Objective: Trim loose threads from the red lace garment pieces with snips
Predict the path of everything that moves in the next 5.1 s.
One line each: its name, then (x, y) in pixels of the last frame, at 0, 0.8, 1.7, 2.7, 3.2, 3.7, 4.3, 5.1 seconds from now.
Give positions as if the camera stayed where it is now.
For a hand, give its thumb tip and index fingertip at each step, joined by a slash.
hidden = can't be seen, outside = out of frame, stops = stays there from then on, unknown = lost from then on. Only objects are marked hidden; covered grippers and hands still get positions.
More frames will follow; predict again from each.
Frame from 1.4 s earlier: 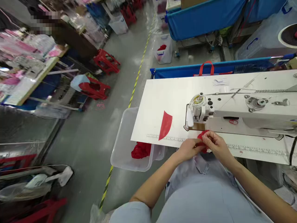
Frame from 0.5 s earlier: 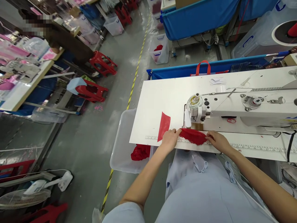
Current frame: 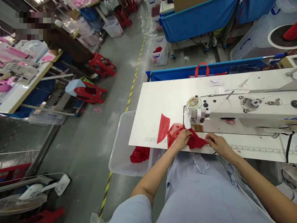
red mesh fabric bundle: (188, 138) (191, 138) (187, 143) (195, 137) (188, 142) (183, 142) stops
left hand: (191, 135)/(194, 136) (191, 135)/(193, 136) (190, 139)/(190, 143) (188, 134)/(187, 135) (188, 135)/(187, 136) (187, 143)/(182, 139) (185, 144)/(181, 141) (179, 142)/(180, 140)
right hand: (206, 139)/(207, 141) (255, 166)/(256, 170) (241, 159)/(238, 156) (212, 139)/(209, 135) (197, 149)/(193, 151) (182, 136)/(182, 137) (177, 133)/(184, 136) (178, 135)/(181, 139)

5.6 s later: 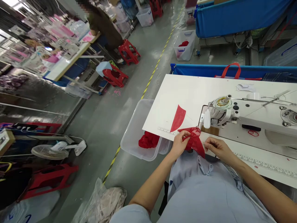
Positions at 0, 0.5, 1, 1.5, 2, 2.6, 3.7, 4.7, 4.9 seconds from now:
red mesh fabric bundle: (194, 140) (195, 142) (197, 143) (198, 146) (201, 144) (204, 143) (198, 141) (203, 146) (203, 148)
left hand: (189, 138)/(190, 136) (194, 138)/(196, 135) (196, 139)/(198, 140) (195, 144)/(198, 148) (205, 141)/(203, 144) (205, 140)/(204, 141) (199, 141)/(199, 145) (204, 141)/(206, 144) (204, 139)/(204, 144)
right hand: (203, 142)/(207, 150) (249, 172)/(248, 169) (201, 138)/(201, 140) (201, 138)/(202, 143) (209, 138)/(205, 135) (212, 141)/(210, 147) (208, 142)/(209, 146) (209, 141)/(207, 146) (212, 138)/(208, 140)

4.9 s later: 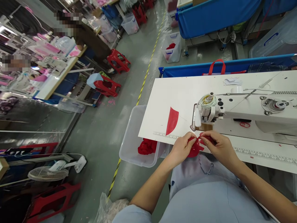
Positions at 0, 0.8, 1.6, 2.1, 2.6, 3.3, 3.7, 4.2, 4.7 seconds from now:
red mesh fabric bundle: (195, 147) (196, 141) (190, 145) (143, 159) (190, 161) (193, 156) (197, 145) (194, 151) (201, 149)
left hand: (196, 138)/(196, 142) (191, 132)/(192, 139) (197, 148)/(197, 152) (117, 148)/(120, 151) (194, 161)/(194, 169) (193, 148)/(195, 150) (192, 144)/(196, 143) unknown
right hand: (203, 136)/(200, 138) (208, 137)/(207, 141) (207, 146)/(205, 149) (209, 141)/(207, 139) (196, 154)/(193, 158) (201, 146)/(200, 148) (200, 148)/(201, 151) (199, 159)/(201, 158) (200, 157)/(202, 155)

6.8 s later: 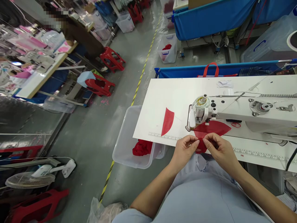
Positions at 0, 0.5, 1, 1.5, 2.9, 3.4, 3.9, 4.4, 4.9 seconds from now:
right hand: (204, 139)/(205, 144) (206, 141)/(204, 140) (206, 140)/(204, 144) (210, 138)/(208, 145) (216, 146)/(203, 139) stops

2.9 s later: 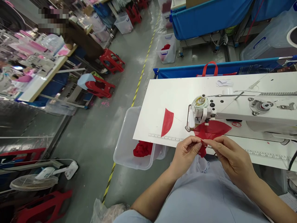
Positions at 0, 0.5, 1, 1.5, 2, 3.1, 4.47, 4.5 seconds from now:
red mesh fabric bundle: (202, 149) (202, 151) (202, 151) (203, 150) (203, 150) (199, 145) (197, 148) (195, 146)
left hand: (203, 143)/(204, 144) (204, 144)/(204, 146) (203, 144)/(204, 146) (204, 144)/(204, 146) (203, 143)/(204, 147) (198, 145)/(200, 148) (187, 138)/(190, 143) (186, 138)/(188, 142)
right hand: (216, 147)/(202, 140) (217, 146)/(202, 140) (216, 146)/(201, 141) (215, 147)/(201, 141) (215, 147)/(202, 141) (203, 142)/(197, 141) (196, 164)/(204, 174) (197, 163)/(204, 173)

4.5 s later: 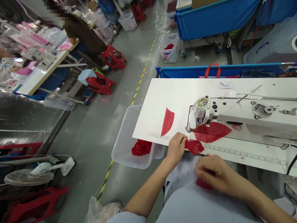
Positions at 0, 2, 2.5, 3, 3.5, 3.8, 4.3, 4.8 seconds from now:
red mesh fabric bundle: (195, 147) (224, 136) (224, 136) hidden hidden hidden hidden hidden
red mesh fabric piece: (168, 121) (169, 120) (233, 151) (212, 132) (208, 129) stops
left hand: (187, 138)/(189, 142) (166, 120)/(165, 121) (222, 147)/(234, 145) (212, 143)/(215, 132) (220, 140)/(222, 130) outside/(287, 183) outside unknown

